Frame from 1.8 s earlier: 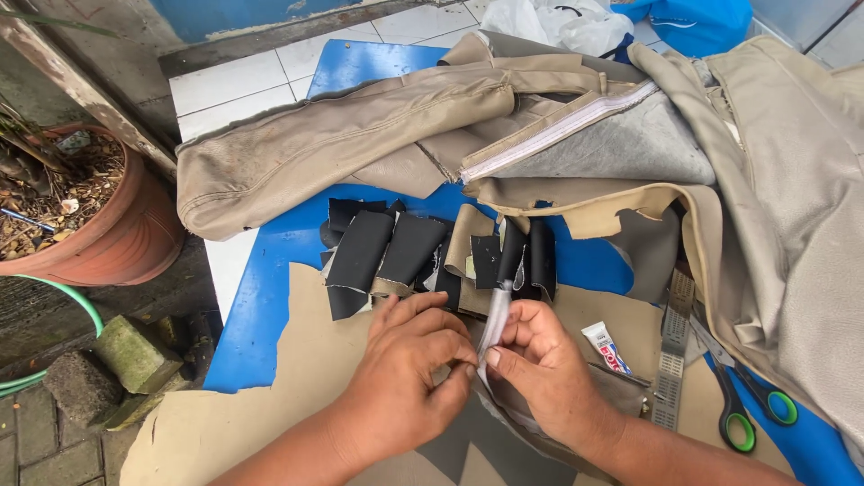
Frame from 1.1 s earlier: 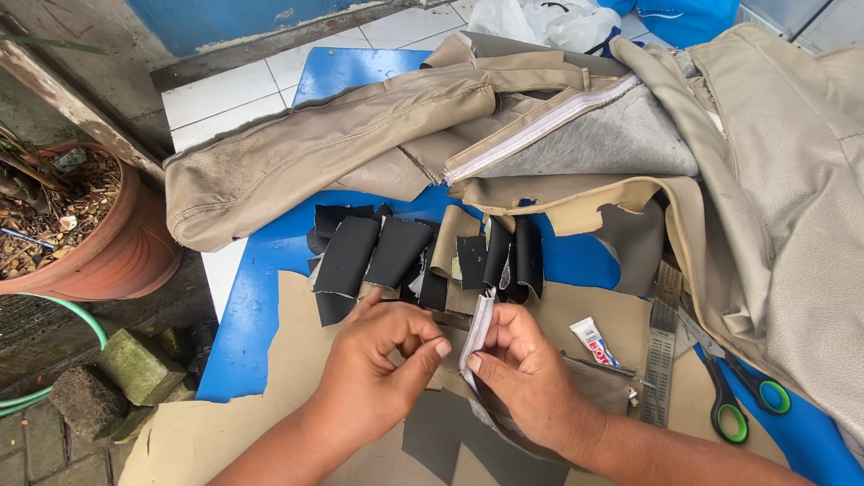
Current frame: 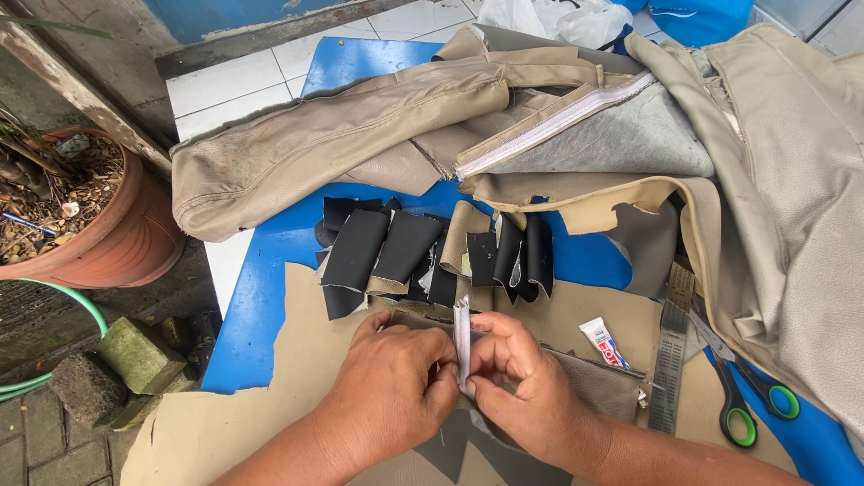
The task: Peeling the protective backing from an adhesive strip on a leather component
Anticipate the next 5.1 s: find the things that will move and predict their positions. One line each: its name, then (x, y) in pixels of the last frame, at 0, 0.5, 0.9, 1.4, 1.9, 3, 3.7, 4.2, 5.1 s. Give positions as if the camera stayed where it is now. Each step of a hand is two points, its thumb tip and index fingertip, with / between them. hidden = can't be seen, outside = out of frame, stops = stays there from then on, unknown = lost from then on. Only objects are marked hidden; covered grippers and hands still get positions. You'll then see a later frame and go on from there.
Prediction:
left hand: (443, 371)/(443, 376) (444, 378)/(440, 382) (445, 388)/(434, 399) (450, 385)/(435, 398) (445, 357)/(438, 370) (442, 386)/(442, 391) (436, 363)/(441, 371) (442, 384)/(440, 393) (455, 353)/(452, 355)
right hand: (469, 384)/(468, 322) (473, 383)/(471, 350) (473, 382)/(467, 337) (476, 385)/(461, 339) (474, 379)/(466, 341) (473, 379)/(467, 339) (476, 377)/(469, 337) (473, 377)/(469, 346) (474, 383)/(459, 361)

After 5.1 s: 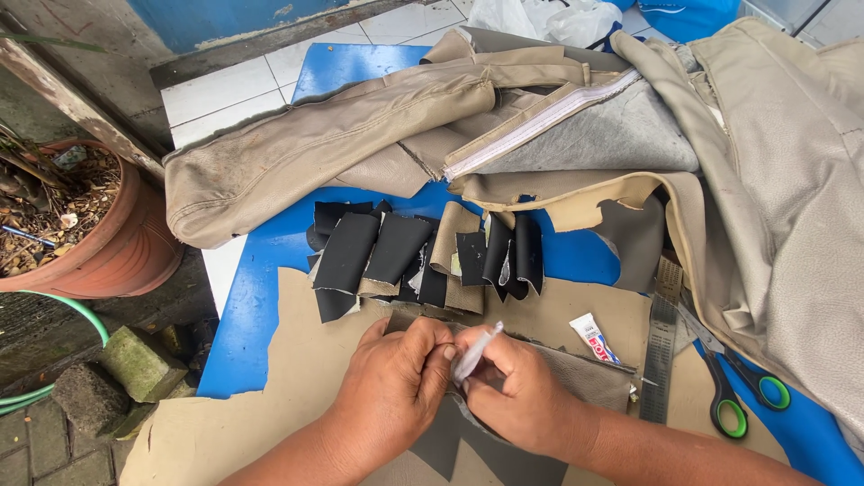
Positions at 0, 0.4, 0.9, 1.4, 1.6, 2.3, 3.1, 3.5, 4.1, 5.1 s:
taupe leather panel with white zipper strip: (467, 387) (473, 387) (476, 385) (476, 385) (476, 384) (493, 377) (486, 391) stops
left hand: (445, 352)/(443, 354) (441, 358)/(448, 353) (421, 343)/(421, 371) (436, 356)/(438, 367) (415, 352)/(427, 367) (488, 388)/(444, 404) (438, 372)/(410, 391) (455, 378)/(415, 399) (457, 371)/(453, 411) (461, 372)/(431, 395)
right hand: (465, 382)/(450, 360) (474, 351)/(468, 355) (478, 351)/(468, 353) (483, 358)/(470, 357) (485, 357)/(473, 353) (490, 343)/(501, 342) (476, 367)/(469, 368) (498, 351)/(491, 361) (481, 357)/(469, 336) (496, 359)/(488, 364)

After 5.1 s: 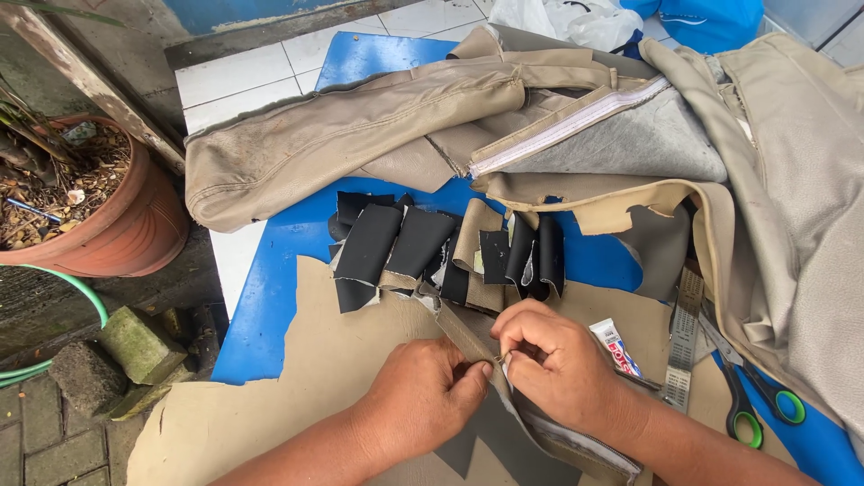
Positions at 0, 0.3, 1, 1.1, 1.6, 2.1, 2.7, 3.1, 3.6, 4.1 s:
left hand: (481, 371)/(452, 392) (479, 370)/(453, 392) (474, 377)/(446, 388) (474, 374)/(446, 389) (480, 365)/(477, 400) (477, 369)/(447, 388) (478, 369)/(443, 388) (476, 365)/(473, 400) (473, 367)/(435, 387) (479, 366)/(434, 392)
right hand: (517, 360)/(510, 364) (520, 355)/(511, 357) (522, 335)/(516, 332) (520, 353)/(526, 345) (517, 362)/(510, 361) (533, 365)/(527, 359) (529, 363)/(522, 361) (520, 365)/(507, 352) (542, 348)/(535, 348) (530, 356)/(519, 355)

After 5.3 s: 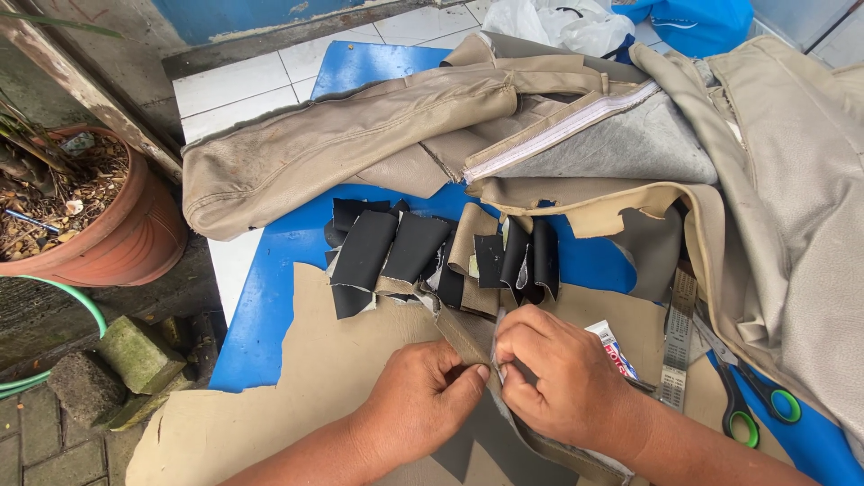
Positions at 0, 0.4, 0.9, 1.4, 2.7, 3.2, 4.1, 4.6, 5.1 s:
left hand: (476, 373)/(444, 392) (478, 366)/(438, 393) (476, 369)/(434, 394) (480, 360)/(448, 397) (474, 361)/(473, 400) (474, 359)/(473, 398) (471, 370)/(434, 390) (469, 362)/(429, 391) (474, 370)/(438, 394)
right hand: (519, 365)/(511, 361) (518, 352)/(513, 355) (520, 358)/(511, 357) (512, 356)/(512, 362) (502, 366)/(483, 345) (508, 345)/(492, 348) (529, 362)/(521, 360) (536, 326)/(535, 328) (500, 352)/(486, 357)

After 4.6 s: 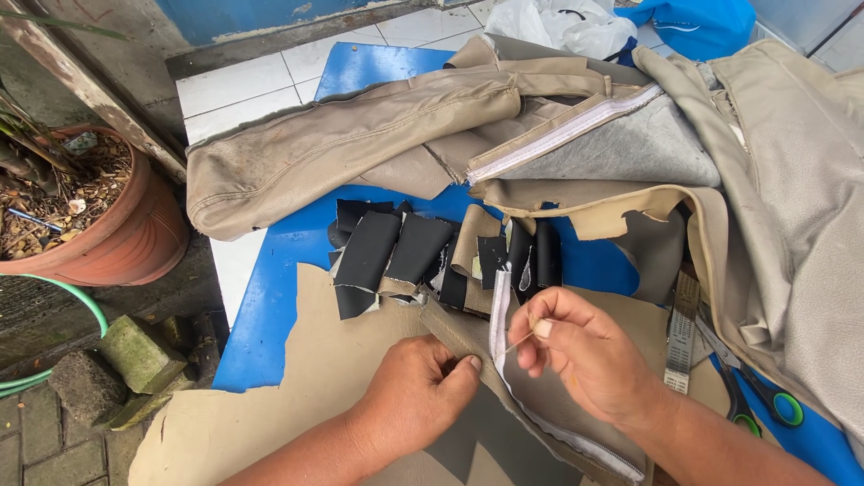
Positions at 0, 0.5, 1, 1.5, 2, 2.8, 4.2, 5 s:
taupe leather panel with white zipper strip: (516, 392) (515, 394) (518, 392) (502, 384) stops
left hand: (471, 363)/(431, 392) (476, 371)/(440, 395) (486, 392)/(503, 380) (465, 366)/(470, 356) (445, 354)/(449, 344) (465, 357)/(471, 371) (483, 362)/(456, 356) (442, 327)/(447, 327)
right hand: (538, 327)/(537, 329) (501, 353)/(488, 359) (493, 341)/(485, 351) (507, 330)/(496, 334) stops

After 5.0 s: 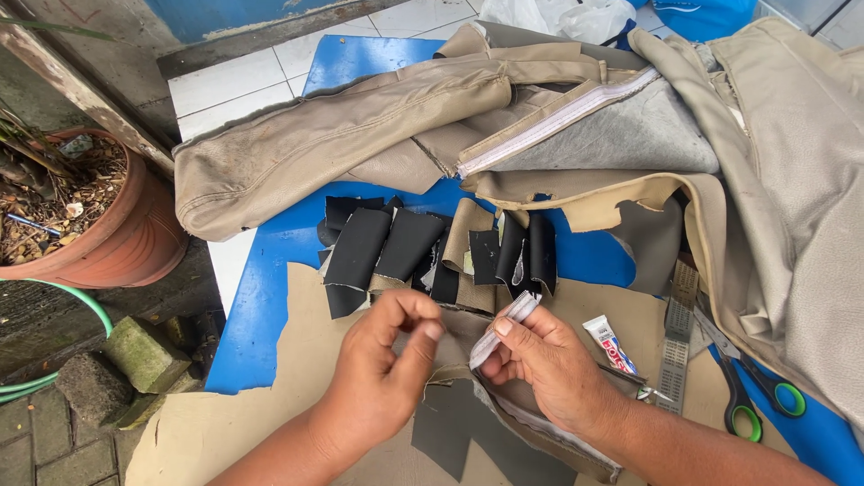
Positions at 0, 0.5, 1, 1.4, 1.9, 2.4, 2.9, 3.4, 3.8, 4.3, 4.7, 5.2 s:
left hand: (430, 326)/(435, 326) (457, 365)/(438, 380) (476, 387)/(447, 383) (478, 371)/(464, 392) (478, 372)/(477, 396) (480, 367)/(480, 393) (480, 379)/(433, 404) (471, 360)/(470, 395) (484, 429)/(493, 418) (460, 364)/(467, 352) (458, 368)/(451, 377) (436, 384)/(438, 374)
right hand: (500, 326)/(492, 328) (505, 340)/(485, 337) (485, 358)/(495, 342) (492, 362)/(492, 350) (499, 350)/(488, 351) (497, 349)/(488, 360) (490, 358)/(508, 374) (503, 331)/(487, 329) (486, 358)/(495, 364) (495, 347)/(484, 353) (485, 358)/(478, 348) (497, 343)/(482, 350)

